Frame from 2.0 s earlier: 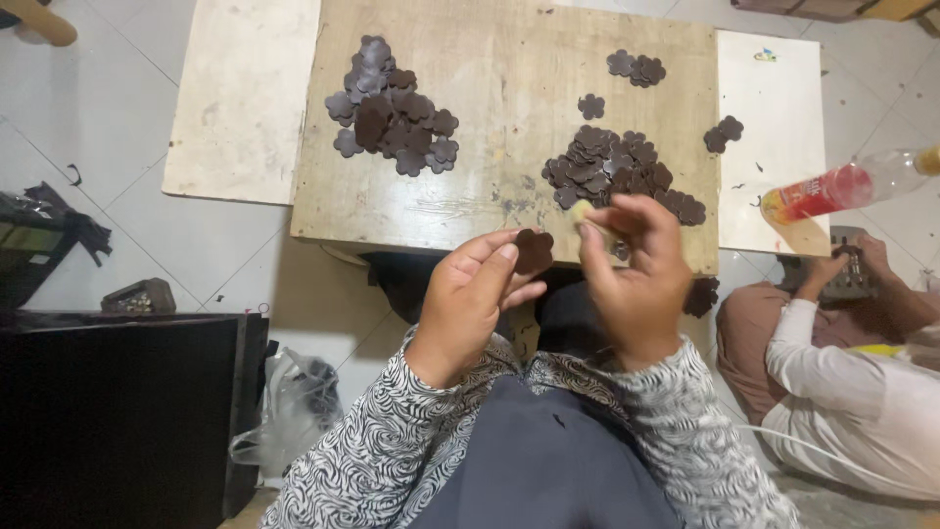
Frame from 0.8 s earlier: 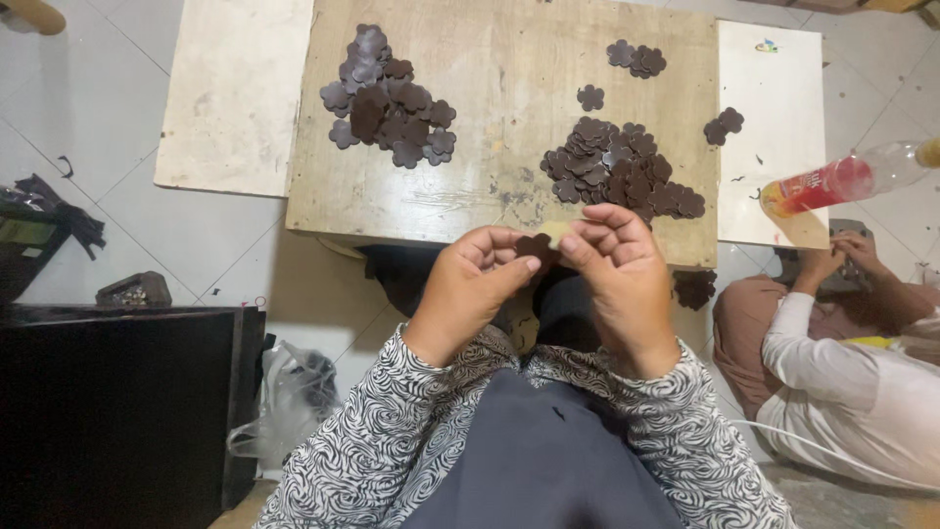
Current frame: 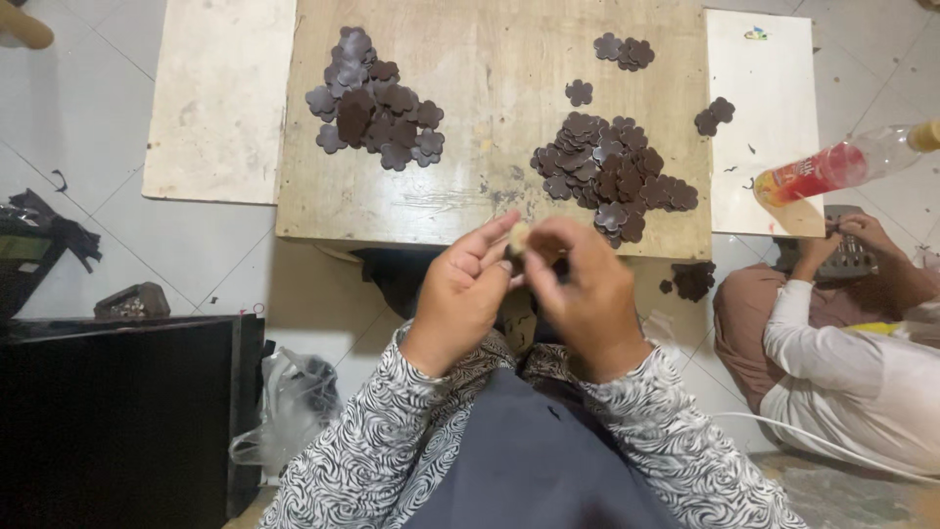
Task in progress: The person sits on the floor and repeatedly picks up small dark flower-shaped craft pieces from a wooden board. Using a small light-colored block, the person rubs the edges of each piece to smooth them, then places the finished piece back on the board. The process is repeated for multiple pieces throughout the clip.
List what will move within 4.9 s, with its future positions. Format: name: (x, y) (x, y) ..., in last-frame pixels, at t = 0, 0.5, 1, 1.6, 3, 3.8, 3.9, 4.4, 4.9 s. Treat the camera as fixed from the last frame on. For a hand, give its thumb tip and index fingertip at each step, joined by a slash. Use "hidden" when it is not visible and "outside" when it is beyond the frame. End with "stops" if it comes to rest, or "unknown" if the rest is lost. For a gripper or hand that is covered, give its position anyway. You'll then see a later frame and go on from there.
small pale yellow block: (519, 235) (558, 217) (530, 244) (507, 255) (544, 251) (511, 256) (525, 248) (552, 273) (595, 246)
dark brown flower-shaped piece: (514, 257) (519, 256) (504, 240) (513, 238) (516, 271) (519, 265) (520, 263) (428, 146) (428, 146)
left hand: (505, 262)/(516, 212) (498, 263)/(493, 205) (485, 242)/(485, 199) (495, 240)/(488, 198) (511, 282)/(469, 185) (518, 275)/(507, 211) (514, 277)/(498, 208) (436, 173)/(381, 138) (559, 193)/(545, 164)
right hand: (535, 247)/(547, 226) (560, 231)/(582, 199) (533, 266)/(557, 237) (513, 287)/(524, 268) (549, 262)/(570, 218) (530, 273)/(533, 246) (541, 258)/(543, 236) (553, 277)/(566, 257) (598, 254)/(613, 236)

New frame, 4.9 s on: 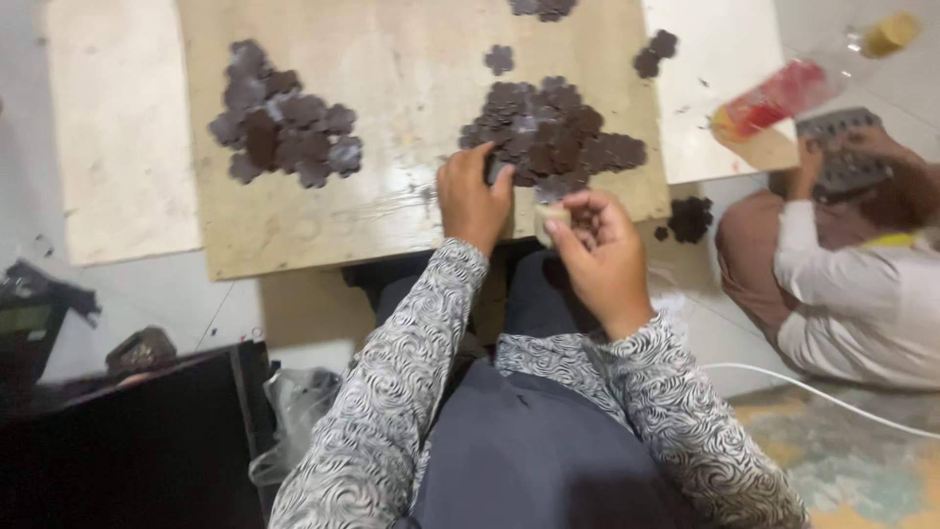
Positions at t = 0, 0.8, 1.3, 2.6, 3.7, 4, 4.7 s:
small pale yellow block: (551, 222) (542, 163) (513, 194) (459, 241) (484, 206) (443, 242) (468, 242)
dark brown flower-shaped piece: (495, 165) (488, 196) (485, 228) (456, 217) (454, 237) (465, 237) (462, 242)
left hand: (509, 169)/(488, 142) (474, 207)/(472, 179) (476, 234)/(489, 200) (434, 231)/(456, 204) (443, 250)/(458, 225) (459, 253)/(473, 223) (466, 264)/(474, 211)
right hand: (555, 230)/(568, 208) (544, 180)/(561, 150) (525, 208)/(538, 178) (472, 260)/(474, 243) (497, 210)/(493, 185) (469, 250)/(464, 238) (485, 258)/(490, 233)

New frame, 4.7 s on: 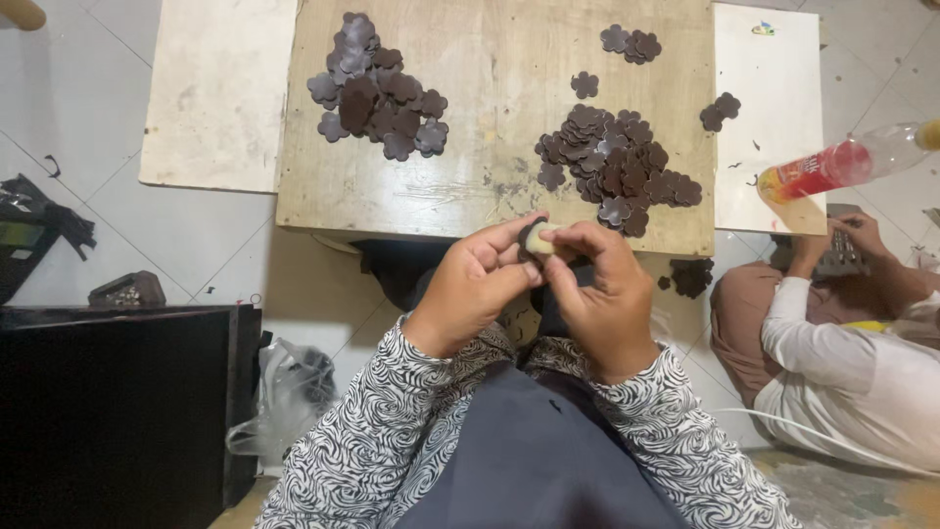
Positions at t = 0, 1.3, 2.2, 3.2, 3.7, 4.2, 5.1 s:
small pale yellow block: (540, 238) (545, 235) (514, 260) (555, 234) (556, 237) (556, 268) (597, 213)
dark brown flower-shaped piece: (529, 238) (535, 258) (515, 240) (527, 248) (509, 239) (413, 138) (413, 138)
left hand: (531, 259)/(544, 213) (526, 267)/(545, 247) (489, 237)/(519, 229) (513, 256)/(532, 227) (500, 253)/(496, 214) (508, 169)/(495, 144) (544, 219)/(553, 193)
right hand: (552, 256)/(565, 232) (558, 240)/(568, 224) (519, 288)/(519, 264) (565, 249)/(589, 230) (567, 248)/(582, 233) (567, 268)/(580, 260) (608, 237)/(636, 215)

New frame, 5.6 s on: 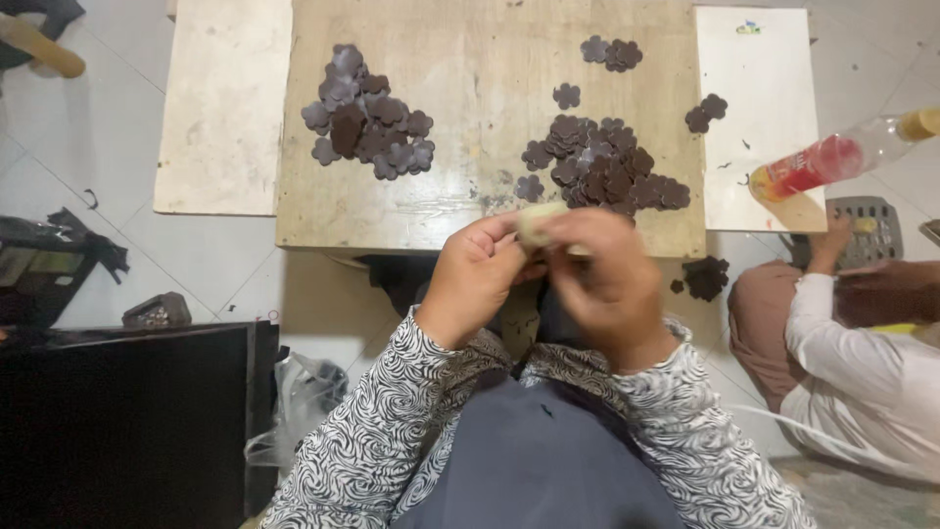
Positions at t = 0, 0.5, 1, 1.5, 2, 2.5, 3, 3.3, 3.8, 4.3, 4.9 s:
small pale yellow block: (538, 223) (527, 239) (516, 260) (566, 225) (549, 237) (505, 237) (555, 229) (549, 244) (541, 242) (567, 224) (526, 249)
dark brown flower-shaped piece: (532, 247) (523, 226) (509, 225) (515, 231) (521, 240) (521, 245) (522, 250) (528, 255) (528, 245) (532, 255) (522, 247)
left hand: (526, 245)/(542, 215) (507, 232)/(531, 226) (493, 228)/(515, 215) (493, 230)/(516, 221) (525, 250)/(528, 233) (520, 259)/(534, 241) (527, 262)/(539, 241) (530, 268)/(528, 225) (522, 255)/(538, 224) (516, 266)/(539, 246) (516, 256)/(536, 235)
right hand: (556, 245)/(560, 231) (531, 259)/(541, 238) (531, 274)/(539, 253) (575, 237)/(595, 222) (558, 261)/(574, 243) (525, 256)/(521, 244) (571, 237)/(567, 218) (560, 256)/(568, 229) (559, 246)/(564, 229) (578, 232)/(582, 211) (542, 268)/(546, 256)

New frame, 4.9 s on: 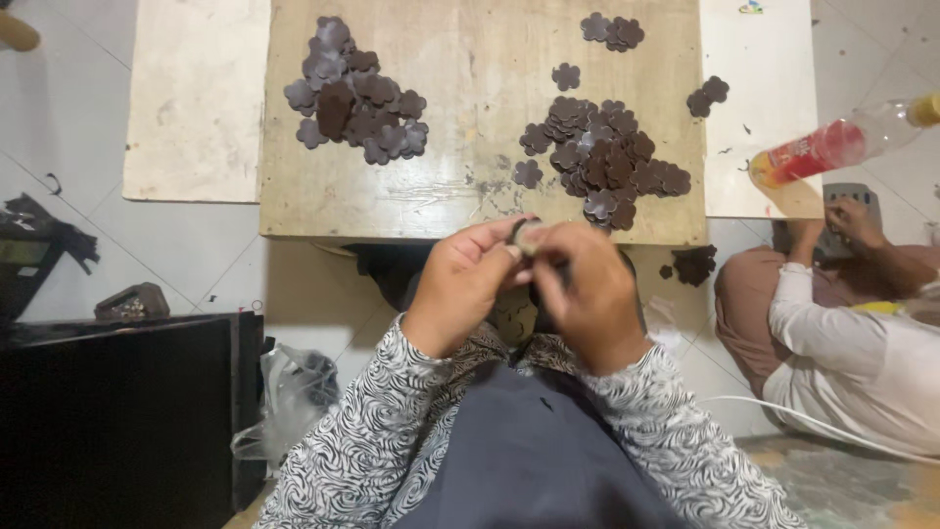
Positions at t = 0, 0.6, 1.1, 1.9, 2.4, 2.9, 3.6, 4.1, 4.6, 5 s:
small pale yellow block: (527, 238) (516, 243) (552, 221) (572, 203) (540, 225) (542, 208) (503, 233) (493, 240) (509, 246) (516, 227)
dark brown flower-shaped piece: (521, 235) (516, 217) (508, 220) (514, 241) (506, 231) (499, 235) (498, 233) (497, 232) (505, 227) (511, 247)
left hand: (515, 245)/(536, 222) (505, 228)/(528, 204) (495, 233)/(514, 211) (501, 245)/(520, 230) (508, 239)/(518, 226) (502, 246)/(510, 229) (502, 247)/(526, 243) (468, 227)/(490, 244) (491, 240)/(519, 218) (508, 253)/(533, 238)
right hand: (543, 257)/(548, 245) (528, 265)/(539, 251) (553, 241)/(564, 218) (579, 211)/(601, 189) (548, 241)/(568, 212) (557, 215)/(569, 191) (526, 243)/(524, 225) (495, 278)/(497, 256) (521, 266)/(530, 251) (535, 241)/(537, 223)

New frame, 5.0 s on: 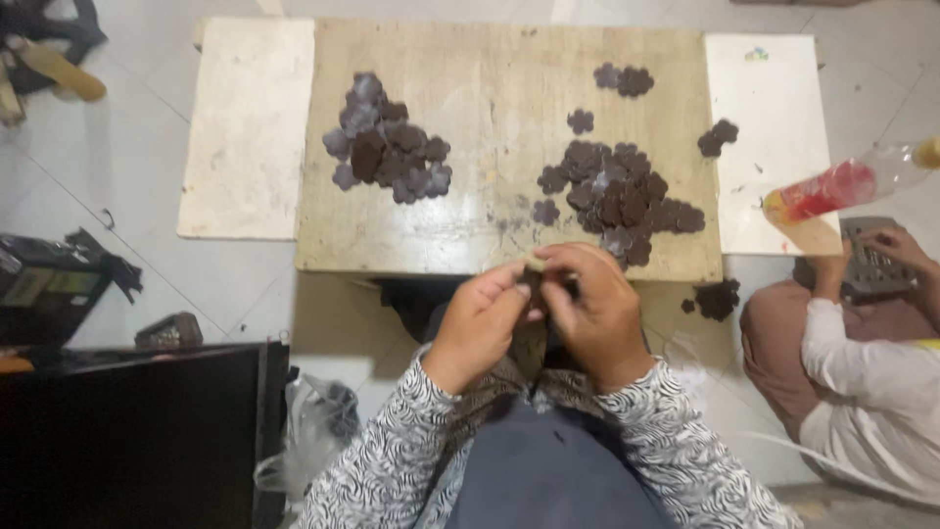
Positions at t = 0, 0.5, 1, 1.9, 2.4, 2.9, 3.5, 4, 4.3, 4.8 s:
small pale yellow block: (535, 263) (570, 254) (541, 277) (574, 310) (596, 291) (537, 246) (576, 221) (538, 258) (557, 250) (536, 256)
dark brown flower-shaped piece: (530, 282) (547, 279) (535, 260) (415, 182) stops
dark brown flower-shaped piece: hidden (554, 178) (554, 178) (554, 178) (552, 184) (558, 257) (528, 252) (519, 239) (509, 247) (518, 274)
left hand: (527, 286)/(551, 273) (530, 291)/(555, 276) (519, 269)/(551, 254) (550, 189)/(533, 165) (533, 184)/(527, 184) (542, 251)/(558, 228) (525, 254)/(538, 228) (517, 245)/(531, 221) (507, 251)/(518, 227) (520, 262)/(537, 243)
right hand: (553, 276)/(555, 259) (578, 269)/(593, 257) (549, 304)/(556, 291) (596, 305)/(600, 295) (620, 294)/(612, 289) (563, 263)/(554, 249) (591, 227)/(604, 202) (550, 274)/(566, 254) (563, 260)/(582, 241) (551, 265)/(565, 246)

